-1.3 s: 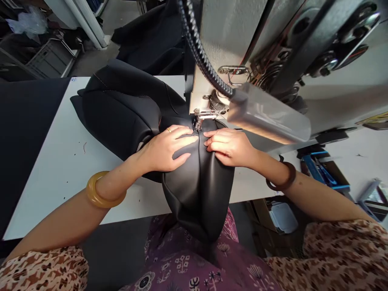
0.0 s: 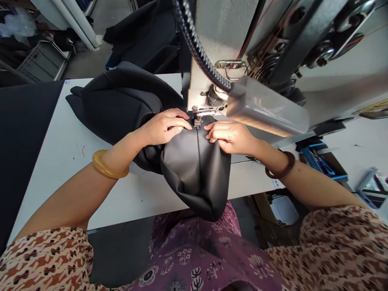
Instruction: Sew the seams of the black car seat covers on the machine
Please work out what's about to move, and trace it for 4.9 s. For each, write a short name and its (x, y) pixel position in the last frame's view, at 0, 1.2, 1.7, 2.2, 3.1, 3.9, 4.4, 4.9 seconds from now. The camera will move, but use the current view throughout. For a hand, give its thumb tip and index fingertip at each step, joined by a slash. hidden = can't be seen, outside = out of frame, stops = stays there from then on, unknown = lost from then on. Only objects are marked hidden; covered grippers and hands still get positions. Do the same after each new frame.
black car seat cover: (155, 125) (134, 149) (138, 147) (139, 145) (135, 138) (133, 137) stops
left hand: (182, 127)/(190, 129) (164, 175)/(173, 156) (184, 155)/(193, 154) (180, 167)/(194, 160) (175, 169)/(196, 163) (173, 148)/(191, 142) (180, 157)/(194, 155) (170, 140)/(182, 138)
right hand: (219, 138)/(211, 145) (230, 164)/(210, 167) (222, 199)/(231, 192) (215, 190)/(219, 195) (221, 155)/(214, 160) (214, 135)/(206, 138) (224, 138)/(205, 143) (225, 131)/(211, 125)

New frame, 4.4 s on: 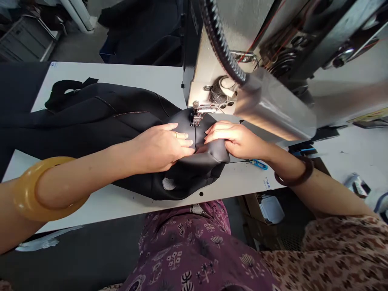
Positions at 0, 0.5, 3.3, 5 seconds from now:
black car seat cover: (124, 129) (124, 128) (150, 137) (145, 135)
left hand: (176, 155)/(190, 154) (166, 136)/(179, 135) (180, 153)/(174, 153) (178, 153)/(192, 141)
right hand: (222, 138)/(203, 142) (223, 130)/(210, 124) (212, 147)/(205, 151) unknown

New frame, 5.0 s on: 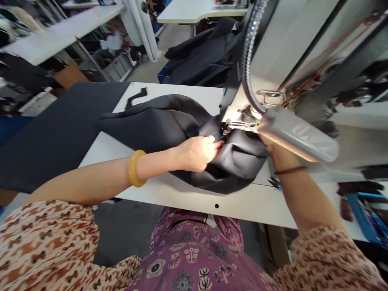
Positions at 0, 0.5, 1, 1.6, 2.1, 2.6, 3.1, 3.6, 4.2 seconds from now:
black car seat cover: (182, 137) (176, 133) (163, 136) (168, 134) (171, 132) (174, 146) (170, 181) (172, 185) (176, 191)
left hand: (205, 157)/(218, 149) (208, 152)/(211, 149) (207, 151)/(218, 146) (211, 147)/(216, 140) (214, 144)/(216, 143) (173, 120)/(168, 119) (203, 137)/(213, 135) (206, 142)/(218, 140) (213, 143)/(215, 145)

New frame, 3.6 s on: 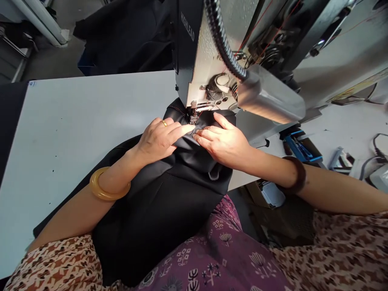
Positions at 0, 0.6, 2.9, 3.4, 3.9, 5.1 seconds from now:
black car seat cover: (155, 202) (163, 205) (161, 210) (155, 208) (161, 206) (165, 275)
left hand: (177, 138)/(188, 131) (184, 136)/(187, 137) (193, 137)/(181, 137) unknown
right hand: (203, 139)/(193, 139) (206, 135)/(196, 134) (190, 150)/(194, 136) (202, 143)/(197, 135) (202, 134)/(200, 133) unknown

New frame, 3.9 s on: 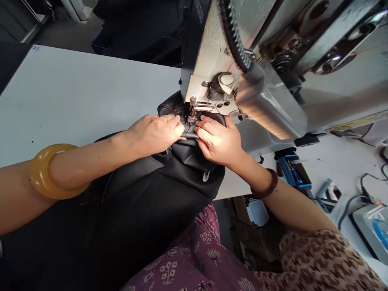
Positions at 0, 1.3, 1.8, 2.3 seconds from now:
black car seat cover: (136, 202) (114, 285) (133, 261) (153, 205)

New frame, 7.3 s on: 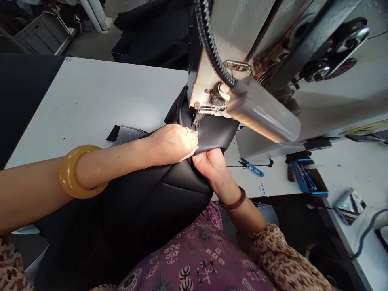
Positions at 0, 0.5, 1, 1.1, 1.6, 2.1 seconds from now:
black car seat cover: (149, 198) (141, 198) (139, 201) (139, 200) (140, 202) (138, 191)
left hand: (196, 144)/(193, 141) (190, 147)/(195, 139) (193, 151)/(189, 143) (197, 163)/(190, 147) (205, 169)/(187, 152) (201, 159)/(184, 141)
right hand: (203, 132)/(200, 122) (200, 155)/(202, 138) (204, 161)/(201, 153) (208, 167)/(202, 163) (195, 141)/(193, 144) (194, 144)/(193, 144)

